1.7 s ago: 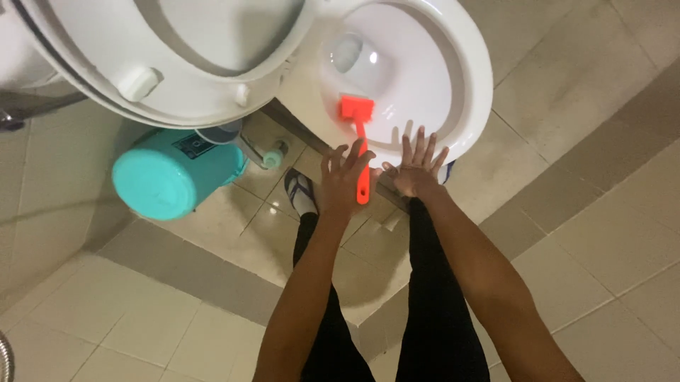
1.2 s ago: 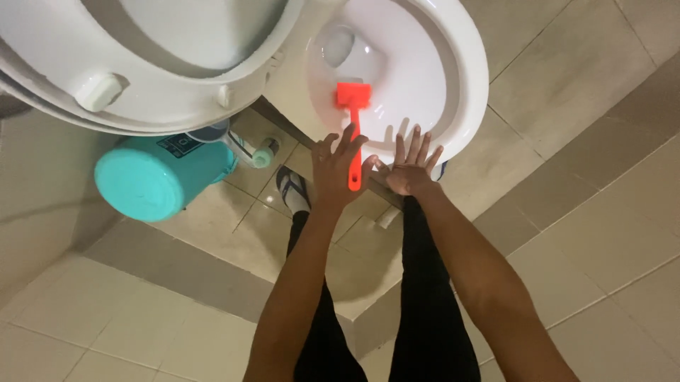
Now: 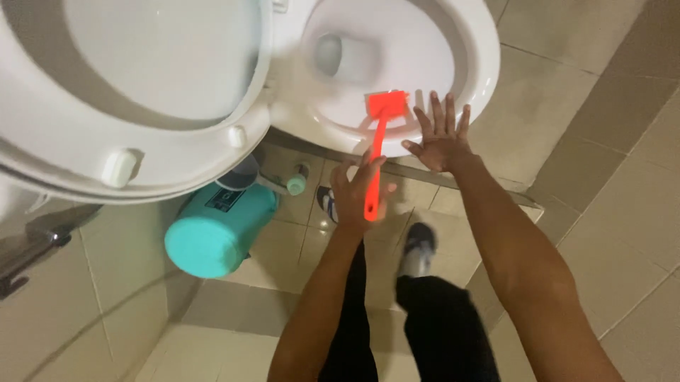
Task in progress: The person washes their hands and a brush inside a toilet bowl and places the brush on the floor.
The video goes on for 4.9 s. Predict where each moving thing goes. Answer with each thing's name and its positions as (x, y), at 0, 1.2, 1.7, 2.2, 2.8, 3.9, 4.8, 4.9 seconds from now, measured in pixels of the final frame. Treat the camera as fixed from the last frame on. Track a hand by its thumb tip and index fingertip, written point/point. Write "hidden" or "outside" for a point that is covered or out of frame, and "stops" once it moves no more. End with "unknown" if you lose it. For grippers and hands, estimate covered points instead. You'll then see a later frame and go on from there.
orange toilet brush: (377, 149) (398, 133) (402, 110) (414, 113) (413, 109) (400, 102) (383, 133) (379, 119)
left hand: (392, 185)/(381, 160) (413, 174)/(401, 155) (420, 151)/(407, 128) (431, 150)/(421, 132) (428, 146)/(418, 127) (415, 137)/(406, 118) (405, 159)/(392, 145) (399, 146)/(386, 131)
right hand: (404, 146)/(419, 108) (398, 149)/(463, 89) (401, 156)/(457, 86) stops

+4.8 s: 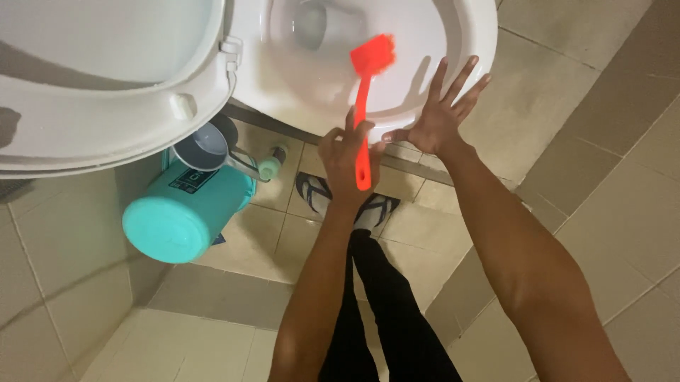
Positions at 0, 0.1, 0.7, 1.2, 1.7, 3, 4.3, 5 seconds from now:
orange toilet brush: (361, 108) (357, 91) (347, 85) (370, 78) (369, 78) (398, 109) (335, 108) (377, 147)
left hand: (384, 140)/(371, 123) (378, 124)/(365, 106) (365, 123)/(355, 104) (392, 117)/(380, 96) (388, 121)/(376, 101) (405, 158)/(399, 136) (351, 136)/(343, 123) (395, 189)/(383, 155)
right hand: (383, 139)/(450, 60) (382, 138)/(448, 59) (385, 136)/(450, 57) (387, 138)/(447, 57) (382, 139)/(445, 56) (388, 133)/(450, 58) (383, 138)/(452, 57) (373, 161)/(375, 123)

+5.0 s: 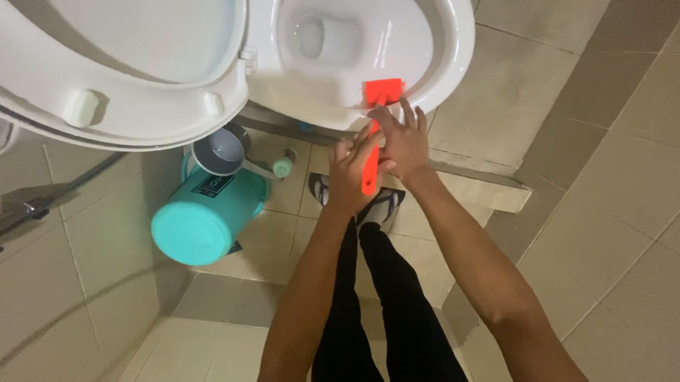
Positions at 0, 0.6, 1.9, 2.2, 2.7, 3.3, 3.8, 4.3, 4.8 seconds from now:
orange toilet brush: (375, 132) (412, 123) (383, 36) (392, 26) (363, 2) (338, 24) (329, 30) (330, 34) (335, 28)
left hand: (393, 165)/(381, 134) (436, 160)/(425, 127) (376, 89)/(354, 34) (377, 47)/(380, 36) (363, 16)/(359, 7) (348, 73)/(358, 24) (338, 50)/(332, 7) (335, 59)/(339, 6) (348, 44)/outside
right hand: (373, 148)/(373, 113) (408, 136)/(407, 99) (375, 29)/(388, 13) (381, 34)/(391, 7) (362, 38)/(368, 5) (327, 73)/(329, 52) (334, 67)/(332, 48) (329, 62)/(338, 48) (331, 52)/(346, 24)

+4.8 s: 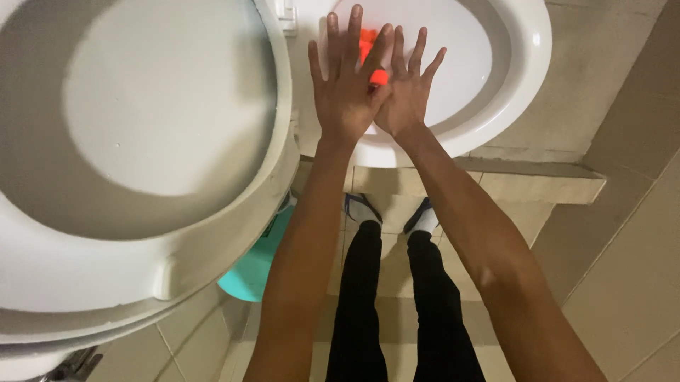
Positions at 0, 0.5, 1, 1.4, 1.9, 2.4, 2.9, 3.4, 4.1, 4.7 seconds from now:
orange toilet brush: (372, 60) (374, 101) (380, 102) (383, 89) (387, 93) (388, 94) (390, 91) (389, 94) (387, 95) (386, 99)
left hand: (390, 81)/(385, 27) (402, 145)/(395, 105) (404, 133)/(386, 91) (401, 108)/(386, 75) (416, 92)/(396, 60) (415, 95)/(395, 59) (415, 94)/(394, 59) (406, 105)/(392, 76) (399, 115)/(393, 85) (399, 116)/(390, 83)
right hand: (367, 81)/(381, 47) (382, 138)/(382, 111) (395, 149)/(409, 116) (407, 138)/(411, 121) (402, 136)/(427, 100) (404, 117)/(421, 77) (407, 113)/(424, 73) (410, 113)/(427, 73) (402, 125)/(418, 88) (398, 122)/(413, 85)

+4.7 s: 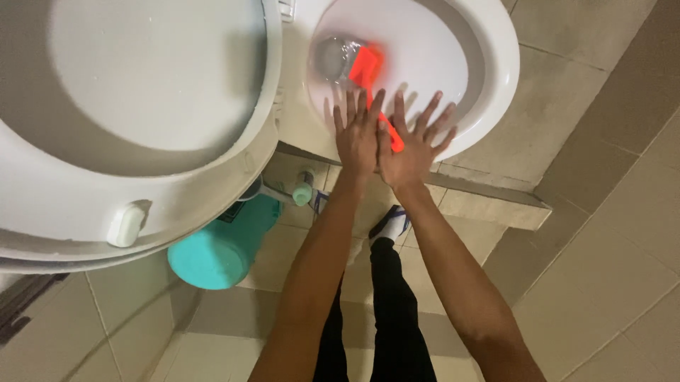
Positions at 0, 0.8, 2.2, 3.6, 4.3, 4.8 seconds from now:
orange toilet brush: (373, 102) (379, 114) (416, 179) (421, 142) (406, 157) (398, 158)
left hand: (383, 120)/(379, 88) (392, 136)/(389, 105) (429, 206)/(423, 174) (422, 176)/(423, 160) (414, 183)/(409, 171) (411, 185)/(404, 170)
right hand: (381, 124)/(399, 92) (387, 142)/(412, 110) (403, 229)/(433, 187) (406, 162)/(470, 92) stops

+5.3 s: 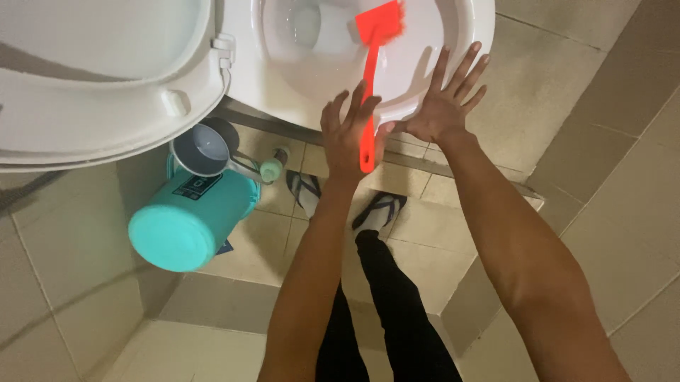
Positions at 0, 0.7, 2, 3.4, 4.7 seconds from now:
orange toilet brush: (370, 83) (401, 78) (390, 77) (392, 98) (375, 58)
left hand: (389, 123)/(375, 100) (407, 125)/(403, 95) (403, 116)/(394, 94) (397, 139)/(392, 113) (387, 106)/(380, 82)

